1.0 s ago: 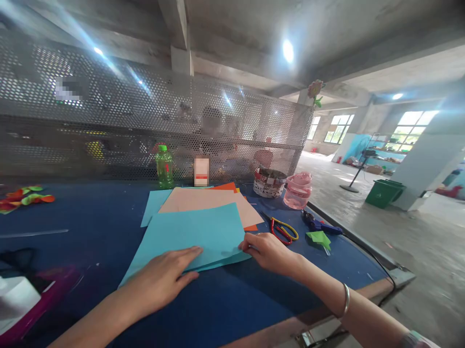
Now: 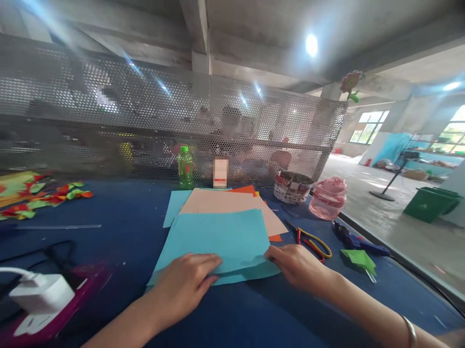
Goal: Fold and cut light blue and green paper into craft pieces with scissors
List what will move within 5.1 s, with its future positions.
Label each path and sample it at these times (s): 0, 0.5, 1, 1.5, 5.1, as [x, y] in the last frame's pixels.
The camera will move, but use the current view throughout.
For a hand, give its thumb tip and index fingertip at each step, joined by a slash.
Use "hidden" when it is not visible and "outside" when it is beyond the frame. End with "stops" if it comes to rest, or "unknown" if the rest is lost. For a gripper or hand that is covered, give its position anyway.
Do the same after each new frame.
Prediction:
light blue paper sheet: [217, 242] [220, 250] [222, 252] [254, 193] [254, 294]
left hand: [213, 276]/[223, 266] [198, 244]/[192, 227] [189, 238]/[179, 220] [180, 234]/[181, 219] [213, 259]/[214, 256]
right hand: [276, 258]/[269, 262] [259, 231]/[255, 221] [258, 218]/[259, 216] [288, 199]/[287, 198] [289, 204]/[288, 203]

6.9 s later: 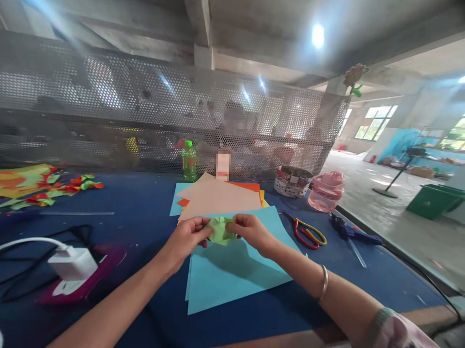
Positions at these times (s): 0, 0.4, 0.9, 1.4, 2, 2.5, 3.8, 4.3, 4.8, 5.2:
small creased green paper: [220, 230] [216, 245] [220, 251] [220, 244] [218, 237] [218, 231] [219, 233] [221, 234] [226, 228] [221, 235]
left hand: [219, 228]/[217, 228] [221, 235]/[219, 239] [219, 237]/[220, 236] [212, 231]/[209, 237] [219, 244]/[216, 238] [221, 235]/[211, 235] [216, 223]/[209, 241] [221, 236]/[212, 245] [202, 221]/[199, 223] [218, 229]/[217, 228]
right hand: [226, 226]/[233, 232] [218, 243]/[219, 227] [220, 239]/[225, 239] [226, 231]/[234, 234] [229, 225]/[234, 227] [227, 239]/[225, 234] [225, 229]/[232, 239] [228, 227]/[236, 236] [233, 222]/[238, 232] [228, 228]/[233, 237]

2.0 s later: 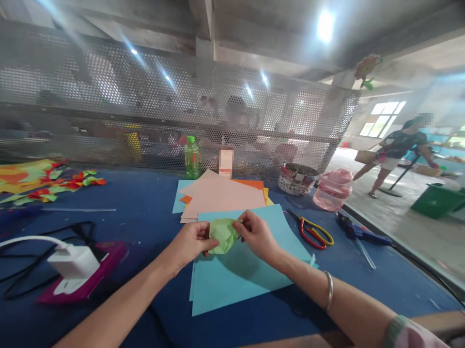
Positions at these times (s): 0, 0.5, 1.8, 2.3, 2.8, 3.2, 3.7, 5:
small creased green paper: [222, 236] [222, 230] [223, 232] [225, 232] [229, 226] [225, 234] [212, 222] [200, 216]
round patterned basket: [297, 179] [297, 179] [297, 179] [297, 179] [297, 179] [297, 179] [297, 179] [287, 172]
left hand: [224, 243]/[219, 237] [225, 234]/[215, 234] [220, 222]/[213, 239] [225, 235]/[216, 243] [205, 219]/[202, 221] [222, 228]/[220, 227] [210, 216]/[206, 217] [198, 207]/[197, 210]
right hand: [233, 224]/[239, 226] [231, 238]/[229, 233] [229, 228]/[236, 238] [232, 225]/[240, 235] [237, 221]/[242, 230] [232, 227]/[237, 236] [237, 216]/[237, 217] [290, 190]/[285, 190]

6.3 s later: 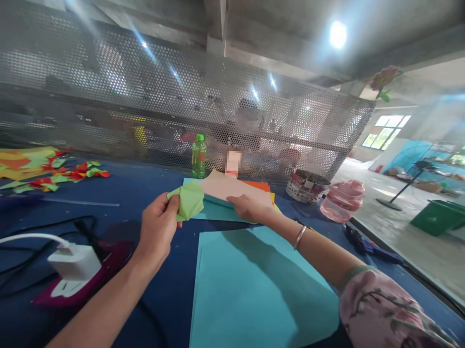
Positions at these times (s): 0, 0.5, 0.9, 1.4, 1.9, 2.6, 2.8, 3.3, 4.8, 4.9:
light blue paper sheet: [260, 285] [260, 285] [260, 285] [260, 285] [260, 285] [260, 298] [261, 299] [257, 299] [246, 247] [247, 247]
small creased green paper: [189, 201] [177, 193] [179, 194] [179, 194] [183, 196] [213, 225] [214, 225] [214, 224] [209, 225] [210, 226]
stack of peach and colored paper: [231, 191] [234, 185] [235, 189] [236, 187] [235, 194] [243, 199] stops
left hand: [182, 197]/[183, 203] [171, 193]/[174, 198] [174, 193]/[175, 198] [174, 193]/[175, 198] [177, 195]/[179, 199] [211, 217]/[209, 219] [214, 217]/[212, 216] [212, 217]/[212, 213] [203, 214]/[202, 216] [205, 215]/[204, 217]
right hand: [236, 206]/[227, 201] [252, 191]/[250, 195] [249, 194]/[253, 200] [252, 189]/[256, 200] [245, 203]/[250, 209] [248, 246]/[249, 232] [252, 252]/[252, 230] [251, 253]/[252, 231] [244, 205]/[237, 205] [246, 205]/[237, 206]

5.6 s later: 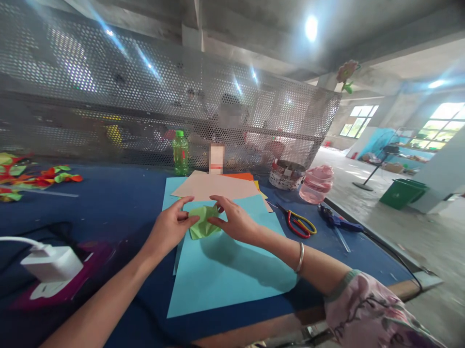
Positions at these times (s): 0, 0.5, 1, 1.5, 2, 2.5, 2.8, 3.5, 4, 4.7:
left hand: [201, 216]/[195, 201] [205, 216]/[201, 219] [206, 218]/[201, 221] [205, 217]/[201, 222] [206, 216]/[202, 222] [204, 215]/[202, 220] [204, 213]/[202, 213] [201, 212]/[200, 217] [210, 232]/[207, 224] [209, 237]/[210, 225]
right hand: [210, 219]/[209, 202] [217, 222]/[217, 224] [217, 222]/[220, 220] [217, 221]/[220, 218] [218, 220]/[217, 211] [219, 219]/[216, 217] stops

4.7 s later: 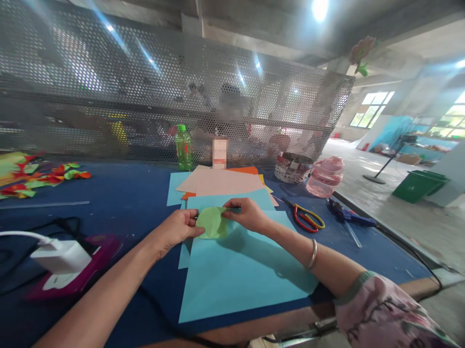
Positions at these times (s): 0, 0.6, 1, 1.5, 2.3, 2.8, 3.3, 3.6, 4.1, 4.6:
left hand: [213, 232]/[214, 219] [215, 229]/[215, 223] [212, 217]/[214, 219] [214, 226]/[214, 221] [216, 233]/[213, 227] [216, 234]/[212, 229] [217, 231]/[212, 229] [217, 234]/[213, 230] [217, 233]/[212, 230] [216, 229]/[210, 228]
right hand: [224, 214]/[222, 214] [225, 215]/[222, 215] [223, 217]/[221, 217] [223, 216]/[222, 217] [227, 210]/[224, 209] [227, 210]/[225, 209] [227, 211]/[224, 209] [227, 211]/[224, 210] [228, 211]/[224, 207] [223, 211]/[227, 189]

